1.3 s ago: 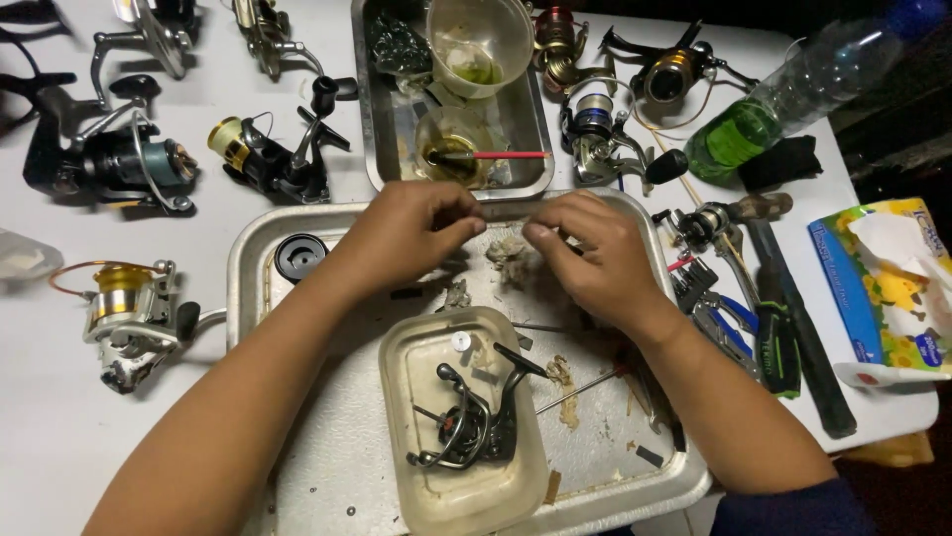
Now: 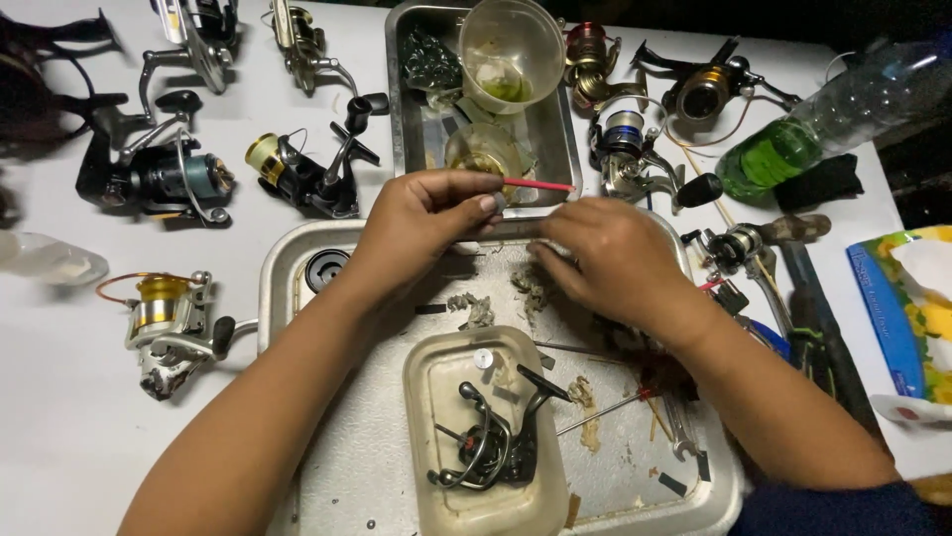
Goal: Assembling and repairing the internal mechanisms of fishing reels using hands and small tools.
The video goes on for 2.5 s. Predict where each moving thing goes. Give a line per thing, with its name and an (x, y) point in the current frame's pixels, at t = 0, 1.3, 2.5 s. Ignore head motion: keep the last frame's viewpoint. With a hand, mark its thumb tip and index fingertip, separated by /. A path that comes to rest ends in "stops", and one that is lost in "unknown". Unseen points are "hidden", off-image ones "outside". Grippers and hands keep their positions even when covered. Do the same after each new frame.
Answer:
crumpled dirty tissue: (528, 283) (533, 251) (545, 333)
small metal washer: (494, 217) hidden (544, 267)
left hand: (492, 203)/(495, 182) (533, 245)/(536, 201) (503, 277)/(502, 273)
right hand: (542, 250)/(536, 243) (546, 229)/(541, 213) (545, 201)/(530, 178)

